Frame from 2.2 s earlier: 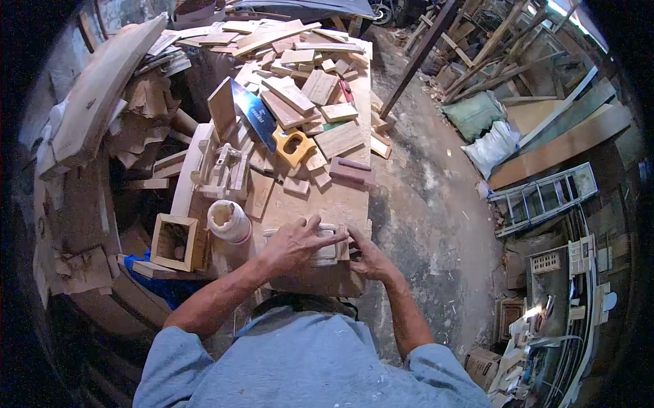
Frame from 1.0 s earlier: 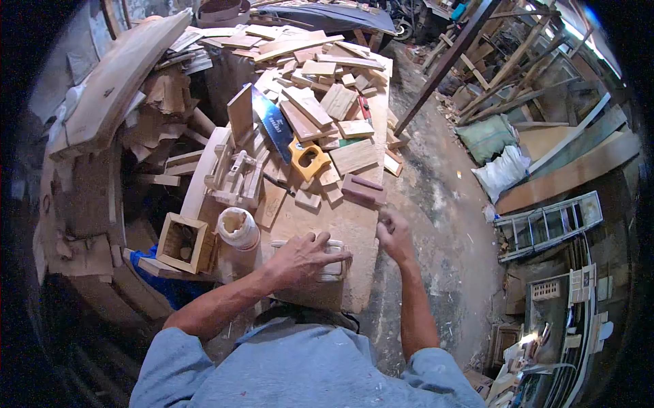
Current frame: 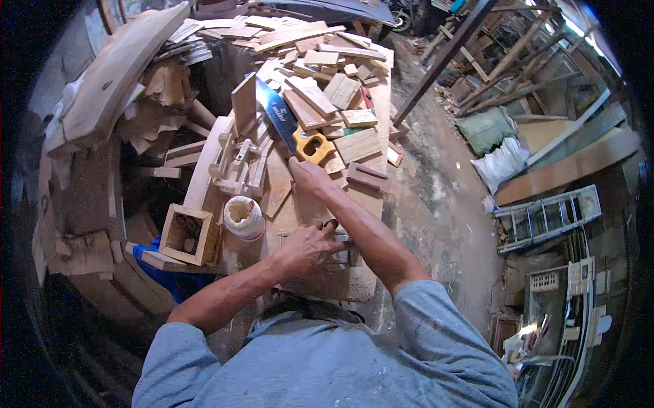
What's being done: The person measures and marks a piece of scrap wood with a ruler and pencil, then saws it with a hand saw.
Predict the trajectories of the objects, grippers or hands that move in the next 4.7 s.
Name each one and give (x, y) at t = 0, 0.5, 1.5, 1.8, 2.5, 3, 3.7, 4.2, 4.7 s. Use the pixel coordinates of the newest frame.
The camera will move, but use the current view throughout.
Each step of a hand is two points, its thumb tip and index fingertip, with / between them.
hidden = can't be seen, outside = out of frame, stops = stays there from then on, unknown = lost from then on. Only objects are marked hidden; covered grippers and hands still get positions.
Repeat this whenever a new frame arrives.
left hand: (320, 259)/(345, 246) (325, 259)/(359, 242) stops
right hand: (295, 178)/(297, 169) (367, 189)/(362, 168) (339, 283)/(339, 263) (338, 283)/(338, 265) (339, 281)/(339, 264) (339, 280)/(340, 265) (337, 276)/(338, 262) (335, 276)/(337, 260) (333, 278)/(333, 269)

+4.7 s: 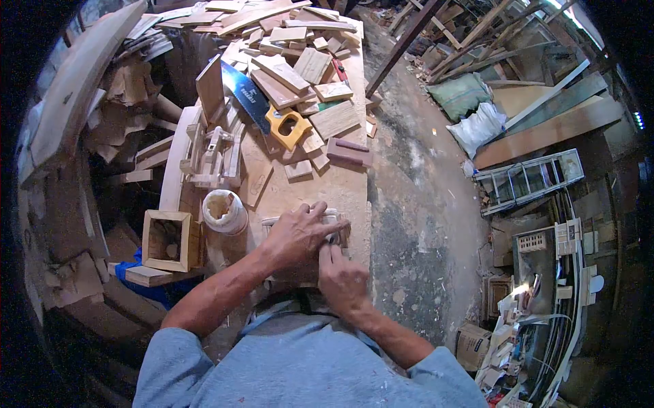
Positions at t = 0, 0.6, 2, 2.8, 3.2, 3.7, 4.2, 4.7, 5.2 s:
black pen: (330, 240) (329, 292) hidden hidden (380, 209) (368, 216) (363, 219) stops
plain rectangular wood block: (345, 231) (344, 231) (358, 216) (333, 183) stops
left hand: (320, 239)/(346, 220) (319, 241)/(346, 221) (315, 254)/(320, 204) (317, 257)/(308, 202) (319, 256)/(307, 201) (320, 256)/(308, 202) (317, 255)/(314, 209) stops
right hand: (328, 263)/(326, 254) (332, 286)/(336, 285) (355, 238)/(354, 203) (339, 202)/(346, 169) (395, 167)/(370, 174) (364, 215)/(358, 209) (356, 218)/(349, 214) stops

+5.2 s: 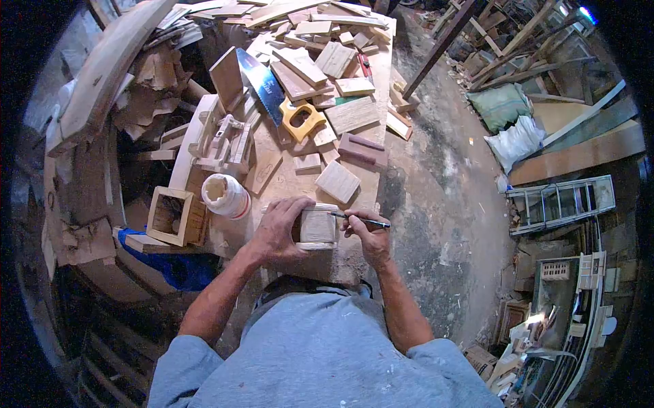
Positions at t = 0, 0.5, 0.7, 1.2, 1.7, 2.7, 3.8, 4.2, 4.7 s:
black pen: (361, 219) (364, 240) (362, 241) (361, 233) (361, 218) (364, 216) (376, 226) (362, 227) (356, 227)
right hand: (352, 218)/(346, 214) (353, 240)/(349, 239) (351, 241)/(347, 239) (351, 233)/(346, 231) (351, 216)/(345, 213) (354, 216)/(348, 214) (372, 222)/(361, 216) (345, 215)/(346, 210) (336, 219)/(341, 212)

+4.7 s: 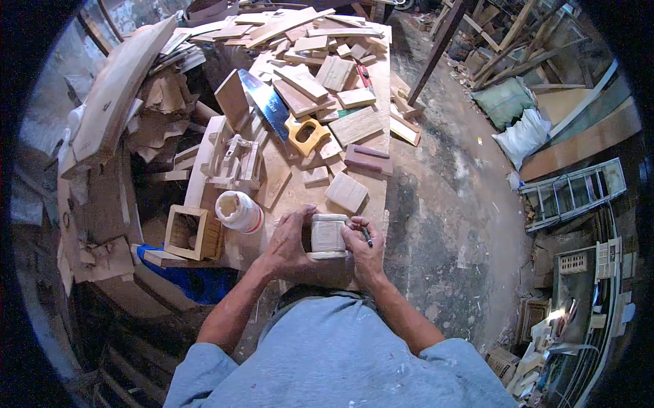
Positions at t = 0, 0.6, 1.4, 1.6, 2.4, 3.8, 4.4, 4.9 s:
black pen: (366, 235) (360, 239) (359, 240) (360, 240) (360, 241) (377, 222) (370, 226) (371, 240)
right hand: (345, 227)/(350, 221) (344, 232)/(342, 226) (343, 232)/(342, 226) (344, 231)/(342, 225) (344, 233)/(343, 227) (361, 221)/(358, 221) (353, 225)/(348, 223) (353, 241)/(351, 240)

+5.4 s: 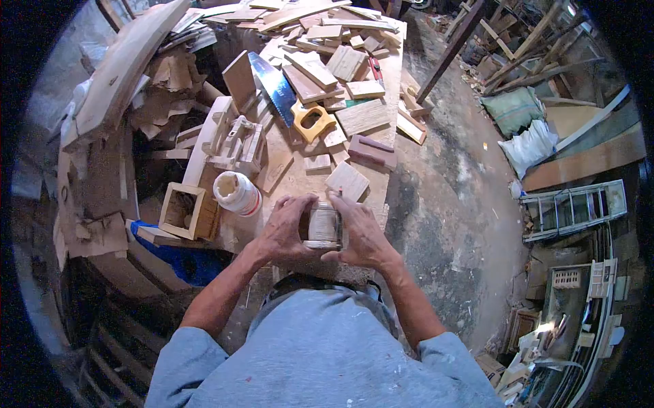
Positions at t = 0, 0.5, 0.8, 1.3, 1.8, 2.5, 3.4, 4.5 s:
black pen: (354, 233) (339, 232) (339, 232) (340, 235) (352, 225) (370, 210) (332, 247) (327, 168)
small square wood piece with pen lines: (323, 224) (320, 225) (319, 226) (323, 225) (322, 225) (324, 221) (273, 243) (340, 254)
curved wooden side panel: (314, 245) (299, 245) (297, 245) (302, 245) (308, 245) (321, 245) (313, 256) (310, 235)
curved wooden side panel: (320, 204) (294, 208) (292, 209) (297, 208) (299, 207) (310, 206) (310, 206) (309, 190)
small narrow wood block: hidden (277, 226) (275, 225) (277, 225) hidden hidden hidden (274, 210)
left hand: (317, 253)/(315, 199) (279, 247)/(271, 191) (273, 251)/(266, 199) (273, 247)/(272, 199) (296, 245)/(285, 218) (315, 223)/(305, 201) (264, 248)/(250, 232) (339, 259)/(323, 243)
right hand: (330, 252)/(334, 198) (332, 251)/(322, 202) (333, 251)/(321, 202) (333, 251)/(323, 203) (329, 253)/(324, 203) (354, 245)/(366, 178) (339, 274)/(329, 253) (333, 208)/(329, 170)

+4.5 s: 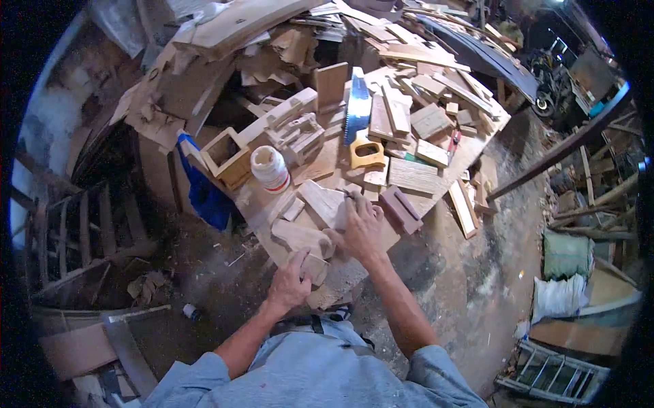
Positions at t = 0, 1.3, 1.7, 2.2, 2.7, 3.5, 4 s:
black pen: (349, 196) hidden hidden (429, 201) hidden hidden hidden
small square wood piece with pen lines: (312, 269) (268, 241) (275, 235) (333, 261) (390, 247) (311, 257) (307, 257)
curved wooden side panel: (300, 238) (332, 247) (330, 180) stops
curved wooden side panel: (324, 203) (328, 178) hidden hidden hidden hidden hidden
green plastic ruler: (415, 158) (415, 158) (415, 158) (415, 158) (425, 162) (432, 297) (303, 308)
left hand: (307, 272)/(306, 251) (281, 229)/(267, 205) (284, 216)/(273, 203) (335, 236)/(328, 231) (400, 231)/(394, 203) (306, 238)/(302, 234) (295, 271)/(306, 241)
right hand: (332, 230)/(350, 199) (326, 274)/(349, 241) (347, 183)/(362, 174) (435, 173)/(434, 181) (436, 165)/(436, 169) (473, 244)/(465, 244) (308, 314)/(325, 304)

